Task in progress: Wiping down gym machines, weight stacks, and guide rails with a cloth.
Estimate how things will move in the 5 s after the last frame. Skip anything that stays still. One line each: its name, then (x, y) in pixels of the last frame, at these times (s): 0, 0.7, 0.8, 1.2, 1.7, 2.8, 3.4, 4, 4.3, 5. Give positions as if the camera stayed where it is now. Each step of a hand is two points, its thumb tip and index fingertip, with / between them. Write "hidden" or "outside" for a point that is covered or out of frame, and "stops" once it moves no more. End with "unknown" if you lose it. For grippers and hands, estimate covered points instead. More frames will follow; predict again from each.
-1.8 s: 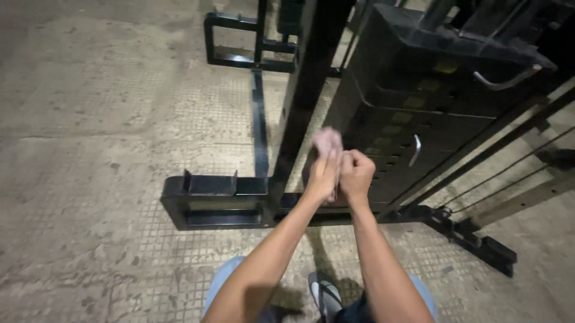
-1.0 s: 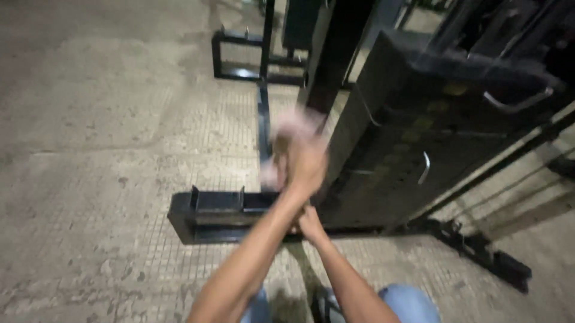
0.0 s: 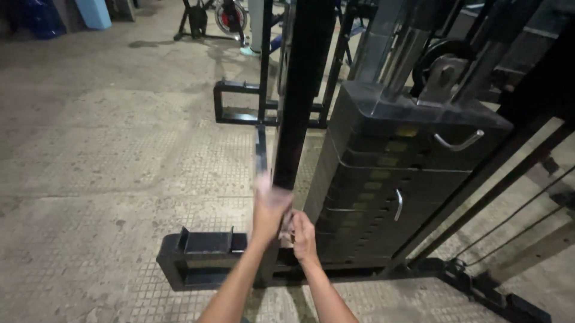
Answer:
pink cloth: (274, 199) (284, 121) (279, 173) (276, 144) (266, 243) (252, 247) (252, 246) (256, 240) (258, 244) (255, 219)
left hand: (292, 194)/(284, 185) (304, 125)/(303, 121) (296, 174)/(288, 168) (305, 157)/(287, 144) (280, 248)/(269, 232) (256, 259)/(252, 242) (241, 219)/(241, 211) (259, 256)/(254, 240) (250, 234)/(246, 234) (263, 248)/(253, 226)
right hand: (295, 217)/(288, 219) (304, 213)/(289, 210) (306, 212)/(291, 210) (310, 213)/(293, 216) (314, 223)/(295, 222) (263, 269)/(267, 264) (269, 274)/(268, 272) (271, 284)/(270, 289) (266, 279)/(265, 284) (268, 279)/(265, 283)

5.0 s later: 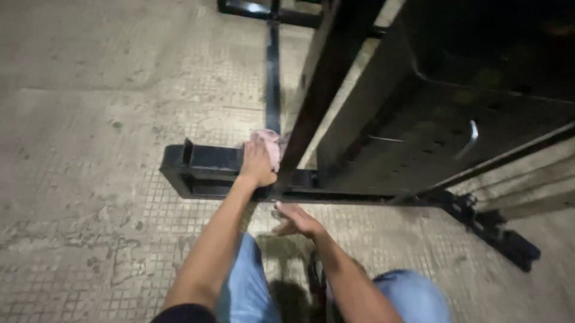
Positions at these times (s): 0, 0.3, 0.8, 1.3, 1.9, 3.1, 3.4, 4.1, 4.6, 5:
pink cloth: (269, 148) (265, 171) (230, 186) (238, 161) (223, 169) (233, 164) (228, 173) (221, 175) (216, 175) (217, 179)
left hand: (275, 180)/(265, 155) (266, 200)/(263, 180) (239, 194)/(240, 185) (252, 181)/(242, 166) (232, 179)/(229, 170) (229, 177)/(224, 148) (225, 183)/(219, 162) (213, 178)/(205, 157) (208, 174)/(200, 155) (208, 176)/(201, 157)
right hand: (279, 211)/(274, 214) (285, 206)/(277, 215) (289, 200)/(275, 206) (281, 207)/(263, 215) (259, 174)/(257, 170) (247, 194)/(250, 159) (249, 183)/(250, 158) (242, 191)/(252, 159) stops

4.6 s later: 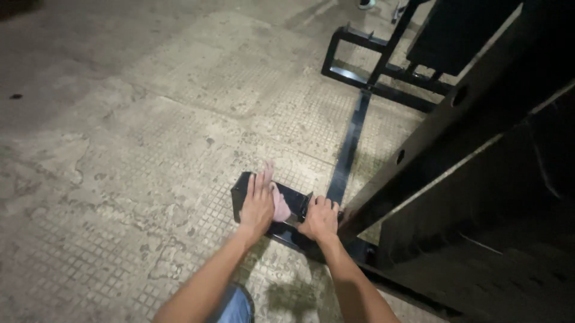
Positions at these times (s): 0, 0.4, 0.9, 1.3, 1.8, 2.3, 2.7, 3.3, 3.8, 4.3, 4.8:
pink cloth: (277, 200) (276, 204) (308, 206) (300, 208) (296, 210) (298, 210) (282, 189) (285, 196) (277, 203) (274, 192) (255, 192)
left hand: (271, 196)/(270, 177) (269, 198)/(270, 178) (323, 202)/(316, 191) (315, 219)/(307, 193) (312, 219)/(308, 195) (314, 217)/(309, 194) (301, 201)/(293, 193) (288, 207)/(277, 185) (274, 213)/(270, 196) (281, 207)/(271, 191) (258, 188)/(261, 180)
right hand: (296, 224)/(314, 196) (298, 224)/(314, 196) (303, 218)/(307, 204) (305, 227)/(309, 202) (306, 223)/(309, 199) (309, 212)/(312, 201) (295, 224)/(310, 200) stops

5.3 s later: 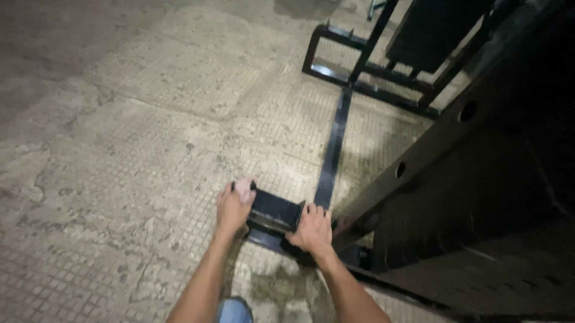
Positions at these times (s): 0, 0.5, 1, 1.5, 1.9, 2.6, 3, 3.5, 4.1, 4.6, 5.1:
pink cloth: (243, 192) (243, 205) (245, 206) (244, 199) (239, 210) (243, 203) (233, 201) (229, 190) (219, 186) (225, 191) (219, 192)
left hand: (250, 196)/(241, 188) (257, 198)/(248, 179) (261, 206)/(247, 179) (263, 202)/(252, 182) (240, 215)/(234, 200) (247, 220)/(237, 191) (233, 213)/(226, 189) (239, 193)/(230, 183) (225, 183)/(226, 191) (230, 190)/(237, 195) (228, 192)/(231, 187)
right hand: (288, 235)/(307, 205) (287, 235)/(306, 205) (289, 236)/(307, 210) (289, 236)/(307, 209) (287, 237)/(306, 212) (290, 239)/(308, 213) (285, 245)/(304, 219) (279, 242)/(300, 212) (280, 244)/(302, 214) (289, 242)/(306, 216) (291, 235)/(311, 209)

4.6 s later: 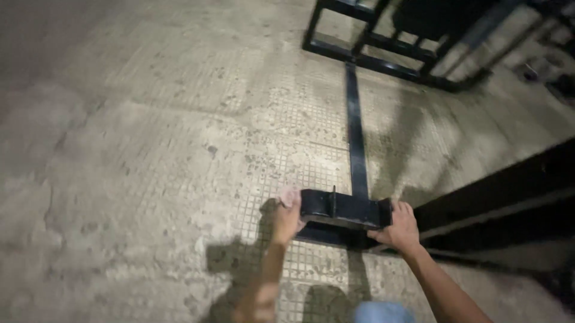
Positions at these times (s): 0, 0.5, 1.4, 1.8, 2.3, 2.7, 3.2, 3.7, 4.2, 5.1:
pink cloth: (288, 196) (277, 198) (284, 195) (274, 219) (272, 216) (273, 215) (276, 211) (327, 223) (336, 227) (351, 235)
left hand: (298, 195)/(300, 198) (288, 196)/(286, 190) (287, 199)/(289, 194) (280, 208)/(285, 204) (279, 207)/(288, 202) (279, 209)/(290, 202) (286, 213)/(289, 202) (323, 229)/(320, 213) (365, 238)/(377, 224) (381, 247)/(390, 226)
right hand: (369, 233)/(380, 204) (367, 225)/(382, 196) (357, 233)/(386, 214) (354, 228)/(387, 214) (353, 224)/(393, 217) (355, 223)/(393, 217) (358, 219)/(393, 212) (361, 224)/(390, 210) (355, 225)/(385, 214) (359, 228)/(392, 215)

